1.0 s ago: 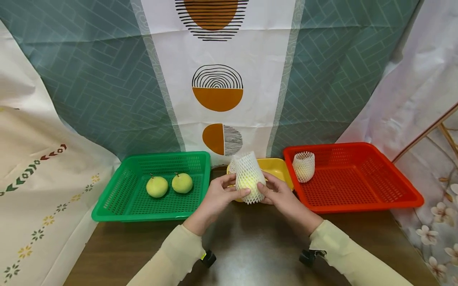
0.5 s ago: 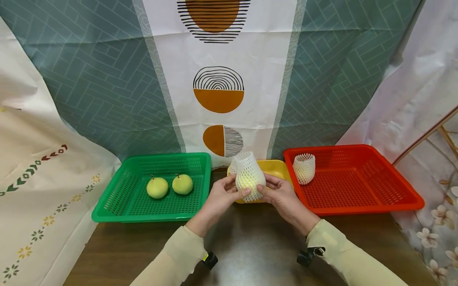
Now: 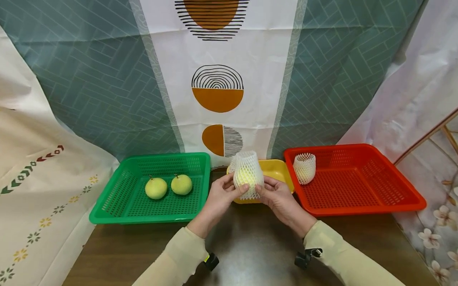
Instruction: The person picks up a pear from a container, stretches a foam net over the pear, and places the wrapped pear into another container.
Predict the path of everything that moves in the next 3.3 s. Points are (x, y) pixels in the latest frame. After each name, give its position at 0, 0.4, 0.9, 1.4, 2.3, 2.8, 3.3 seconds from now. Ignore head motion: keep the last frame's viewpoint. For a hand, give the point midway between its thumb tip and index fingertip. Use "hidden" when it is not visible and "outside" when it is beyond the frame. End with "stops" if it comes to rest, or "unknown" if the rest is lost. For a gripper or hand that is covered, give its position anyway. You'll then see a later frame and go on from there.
pear wrapped in white foam net: (248, 176) (247, 174) (248, 173) (250, 169) (274, 161) (306, 137) (326, 136)
left hand: (243, 178) (240, 177) (235, 171) (235, 170) (252, 165) (283, 175) (302, 189)
right hand: (254, 181) (251, 175) (249, 174) (251, 173) (270, 166) (302, 140) (321, 137)

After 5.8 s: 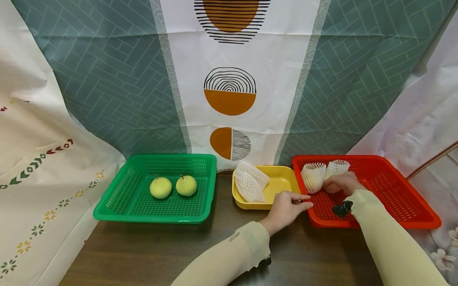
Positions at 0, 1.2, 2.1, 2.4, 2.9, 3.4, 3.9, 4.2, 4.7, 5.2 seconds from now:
left hand: (311, 202) (308, 196) (270, 169) (257, 176) (236, 180) (175, 168) (133, 165) (121, 170) (113, 181) (109, 187)
right hand: (324, 182) (338, 153) (287, 164) (279, 175) (265, 181) (240, 166) (216, 159) (203, 164) (191, 171) (186, 176)

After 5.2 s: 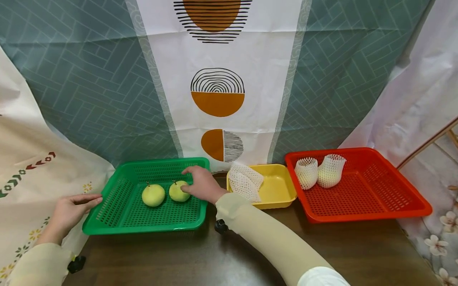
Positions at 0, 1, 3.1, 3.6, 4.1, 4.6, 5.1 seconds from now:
yellow-green pear: (180, 191) (180, 190) (185, 184) (210, 165) (242, 168) (250, 174) (252, 182)
right hand: (179, 181) (174, 187) (179, 184) (203, 165) (233, 167) (244, 172) (246, 181)

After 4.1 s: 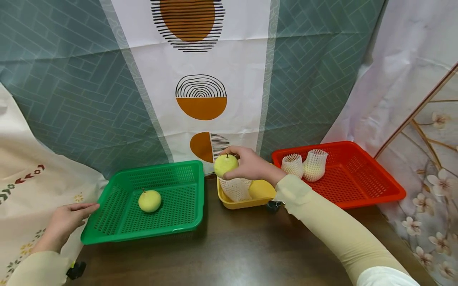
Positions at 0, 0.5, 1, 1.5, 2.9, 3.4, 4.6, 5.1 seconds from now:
yellow-green pear: (226, 167) (235, 171) (237, 178) (238, 190) (248, 219) stops
right hand: (219, 167) (230, 170) (232, 179) (232, 191) (244, 220) (247, 221) (243, 199) (239, 183)

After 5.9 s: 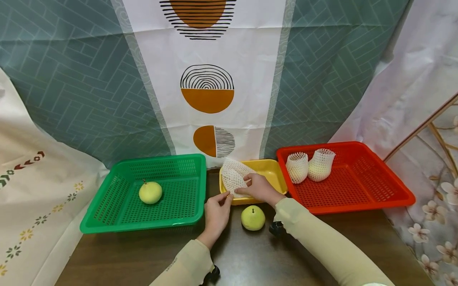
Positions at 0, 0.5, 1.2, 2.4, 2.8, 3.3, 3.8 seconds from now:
white foam net sleeve: (235, 180) (236, 180) (239, 177) (229, 178) (232, 189) (251, 183) (242, 202)
left hand: (230, 193) (230, 194) (229, 194) (227, 175) (233, 180) (239, 181) (239, 182)
right hand: (238, 186) (242, 187) (246, 178) (246, 181) stops

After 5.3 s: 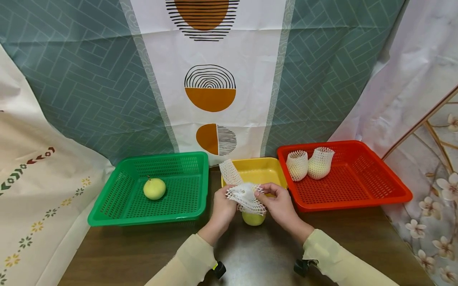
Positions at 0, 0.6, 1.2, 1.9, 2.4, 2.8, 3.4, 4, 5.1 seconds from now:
white foam net sleeve: (246, 198) (250, 204) (254, 206) (253, 205) (253, 203) (253, 205) (253, 208) stops
left hand: (240, 191) (240, 201) (241, 204) (237, 199) (248, 205) (249, 209) (250, 217) (250, 211) (249, 217)
right hand: (254, 192) (258, 199) (262, 204) (259, 207) (254, 209) (253, 212) (253, 215) (255, 211) (252, 218)

